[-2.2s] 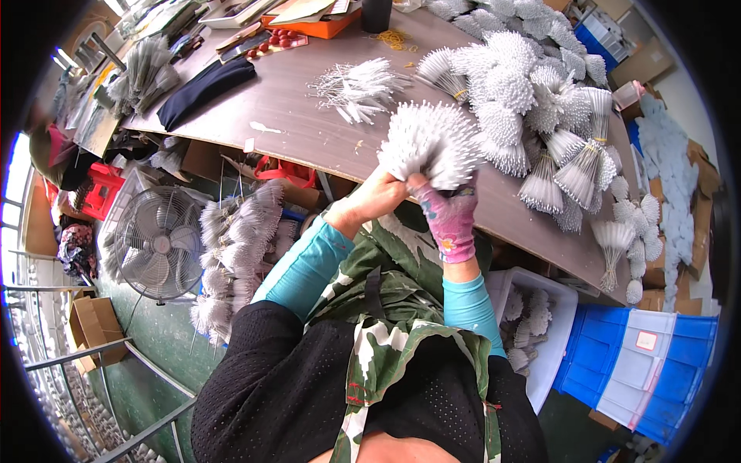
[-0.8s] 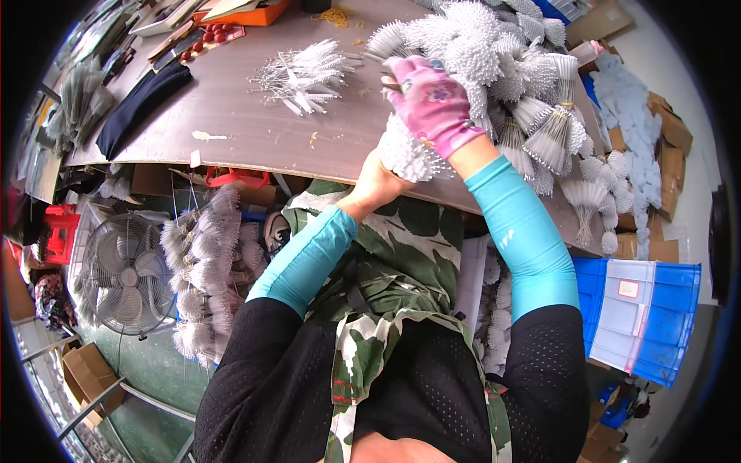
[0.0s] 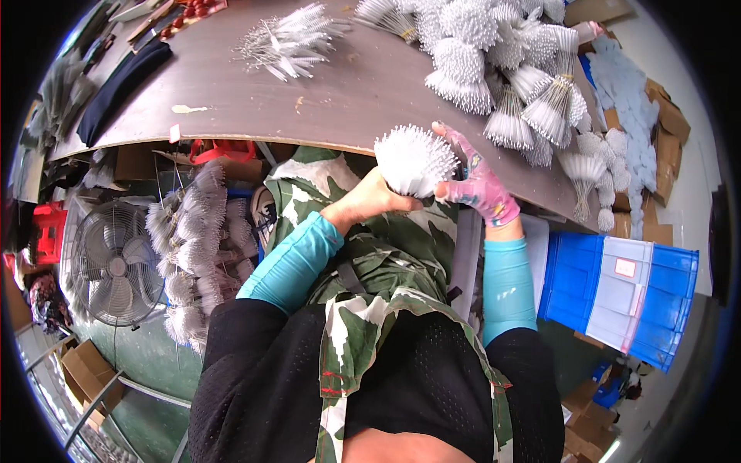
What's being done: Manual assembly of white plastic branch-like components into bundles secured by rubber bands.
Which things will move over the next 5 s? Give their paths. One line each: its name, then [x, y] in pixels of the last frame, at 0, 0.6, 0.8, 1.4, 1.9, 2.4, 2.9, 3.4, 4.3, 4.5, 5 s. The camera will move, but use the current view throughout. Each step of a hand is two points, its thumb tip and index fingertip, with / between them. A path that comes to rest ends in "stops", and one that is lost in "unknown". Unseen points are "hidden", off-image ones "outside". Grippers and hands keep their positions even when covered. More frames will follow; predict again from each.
bundle of white bristled stems: [413, 161] [394, 183] [400, 190] stops
small blue-handled snips: hidden hidden hidden [457, 214] [443, 202] [437, 195] [437, 194] [437, 200] hidden hidden hidden
left hand: [416, 206]/[424, 172] [400, 197]/[403, 179] [401, 198]/[404, 184] [397, 197]/[400, 186] [398, 196]/[404, 172] [397, 195]/[403, 170] [398, 195]/[403, 171] [397, 195]/[402, 172] [399, 194]/[399, 173] stops
right hand: [437, 190]/[439, 129] [396, 215]/[433, 160] [411, 214]/[444, 158] [463, 196]/[439, 215] [451, 190]/[442, 212] [439, 183]/[443, 202] [438, 184]/[444, 201] [438, 189]/[442, 208] [412, 177]/[421, 173] [404, 177]/[414, 171] [401, 176]/[411, 173]

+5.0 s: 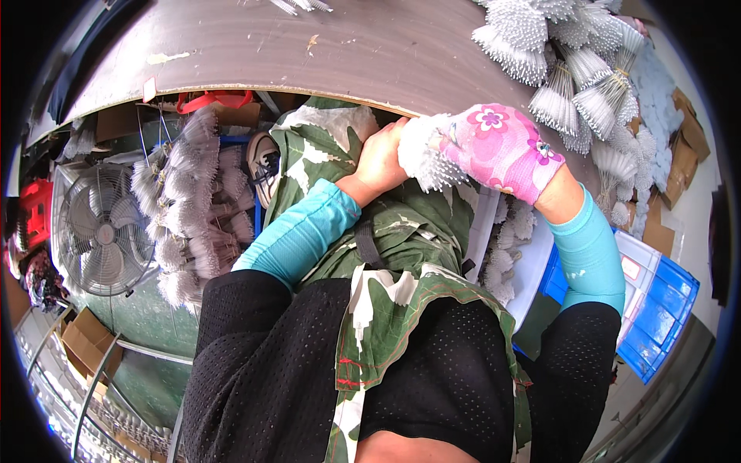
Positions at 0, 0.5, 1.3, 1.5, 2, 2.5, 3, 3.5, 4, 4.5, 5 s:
small blue-handled snips: hidden hidden [487, 141] [481, 149] [470, 164] [461, 177] [458, 189] [456, 183] stops
left hand: [427, 156]/[424, 126] [428, 156]/[423, 128] [426, 159]/[429, 130] [432, 179]/[449, 148] [423, 162]/[430, 139] [419, 164]/[434, 139] [412, 153]/[419, 139] stops
right hand: [441, 145]/[449, 139] [446, 153]/[450, 146] [497, 145]/[487, 149] [464, 193]/[478, 125] [409, 180]/[463, 135] [459, 190]/[460, 163] [471, 184]/[452, 198] [462, 181]/[451, 190] [470, 178]/[460, 192] [465, 174]/[459, 188] [467, 179]/[464, 193]

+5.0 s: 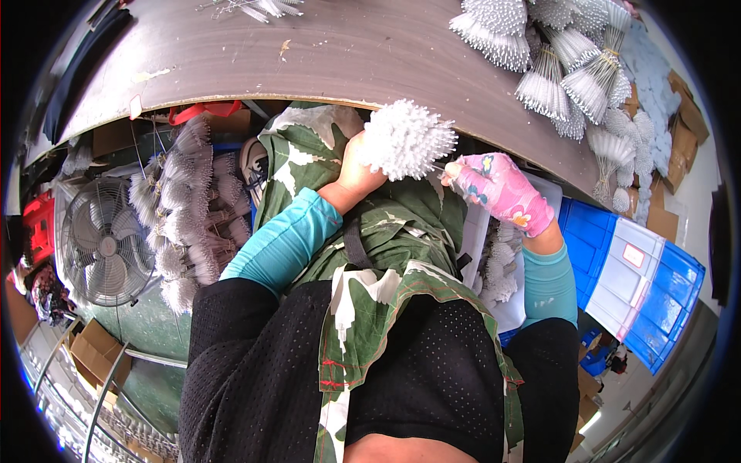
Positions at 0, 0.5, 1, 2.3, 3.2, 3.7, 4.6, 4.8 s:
bundle of white bristled stems: [409, 140] [408, 139] [412, 139] [404, 142] [417, 133] [415, 119] [424, 67] [435, 105]
small blue-handled snips: [443, 171] [445, 172] [440, 179] [464, 139] [484, 127] [487, 119] [495, 105] [479, 160]
left hand: [398, 148]/[403, 135] [400, 149]/[404, 135] [405, 149]/[409, 136] [401, 150]/[409, 132] [430, 157]/[443, 128] [420, 154]/[437, 124] [437, 122]/[434, 71] [439, 163]/[443, 112]
right hand: [451, 171]/[451, 186] [454, 173]/[449, 189] [449, 177]/[442, 196] [479, 149]/[463, 147] [471, 137]/[457, 118] [468, 114]/[468, 95] [543, 82]/[494, 53] [460, 150]/[476, 89]

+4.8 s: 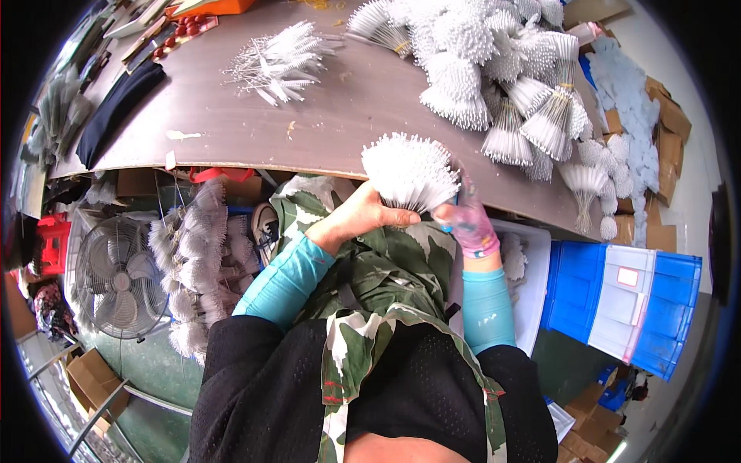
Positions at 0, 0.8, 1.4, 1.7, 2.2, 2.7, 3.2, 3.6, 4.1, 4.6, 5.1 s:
bundle of white bristled stems: [410, 172] [385, 202] [390, 205] [392, 210] stops
small blue-handled snips: [449, 214] [435, 221] [423, 226] [423, 229] [421, 232] [421, 227] [431, 223] [438, 203] [426, 199] [424, 200] [435, 201]
left hand: [415, 220]/[418, 178] [395, 215]/[401, 192] [391, 212]/[395, 200] [390, 217]/[394, 207] [386, 213]/[392, 204] [388, 213]/[392, 203] [388, 213]/[391, 204] [392, 212]/[393, 194] stops
right hand: [431, 207]/[443, 154] [391, 245]/[426, 186] [437, 219]/[420, 231] [432, 225]/[419, 237] [429, 226]/[418, 240] [425, 223]/[416, 238] [441, 214]/[427, 235] [446, 194]/[436, 216] [430, 198]/[441, 214] [420, 197]/[439, 209] [436, 192]/[446, 213]

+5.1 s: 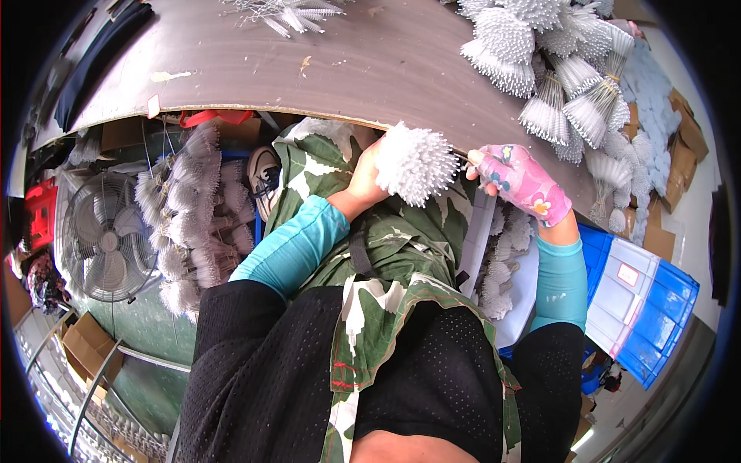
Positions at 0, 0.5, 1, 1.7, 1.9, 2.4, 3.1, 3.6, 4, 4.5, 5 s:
bundle of white bristled stems: [416, 163] [416, 161] [404, 150] [488, 198] [507, 217] [499, 257] [497, 247] hidden hidden hidden hidden
small blue-handled snips: [468, 166] [471, 172] [474, 210] [475, 251] [492, 264] hidden hidden hidden hidden hidden hidden
left hand: [409, 163]/[412, 141] [406, 164]/[412, 150] [420, 207]/[423, 184] [471, 237]/[469, 201] [472, 230]/[477, 198] [441, 213]/[447, 198] [440, 205]/[440, 197] [442, 206]/[441, 203] [456, 209]/[456, 204] [405, 180]/[404, 164] [407, 176]/[406, 160]
right hand: [472, 156]/[477, 180] [478, 168]/[477, 187] [440, 215]/[448, 173] [490, 228]/[476, 204] [505, 241]/[496, 216] [492, 270]/[509, 260] [501, 245]/[492, 255] [469, 160]/[476, 167] [495, 229]/[495, 230] [628, 115]/[631, 111] [595, 73]/[615, 75]

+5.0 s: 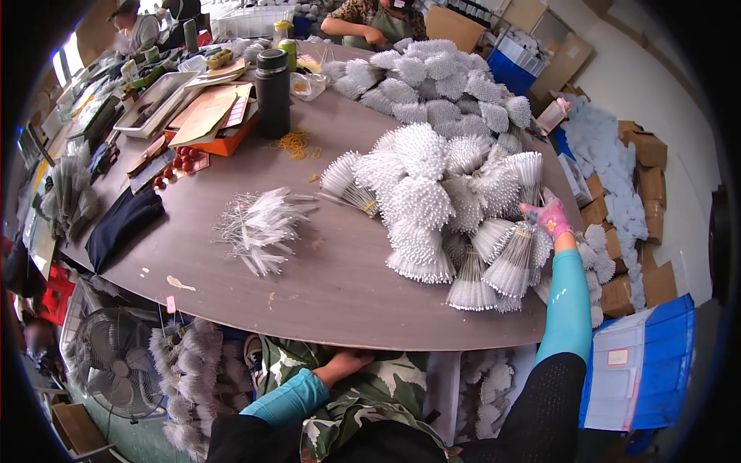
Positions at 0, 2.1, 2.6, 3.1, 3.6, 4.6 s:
small blue-handled snips: hidden hidden [394, 371] [392, 371] [392, 360] [388, 354]
bundle of white bristled stems: [528, 176] [354, 354] stops
left hand: [372, 360]/[372, 346] [366, 366]/[358, 338] [370, 358]/[371, 341] [365, 359]/[366, 345] [370, 363]/[373, 346] [368, 362]/[373, 346]
right hand: [522, 207]/[544, 191] [348, 376]/[386, 340] [398, 380]/[394, 361] [397, 367]/[393, 382] [397, 357]/[402, 368] [387, 355]/[406, 365]

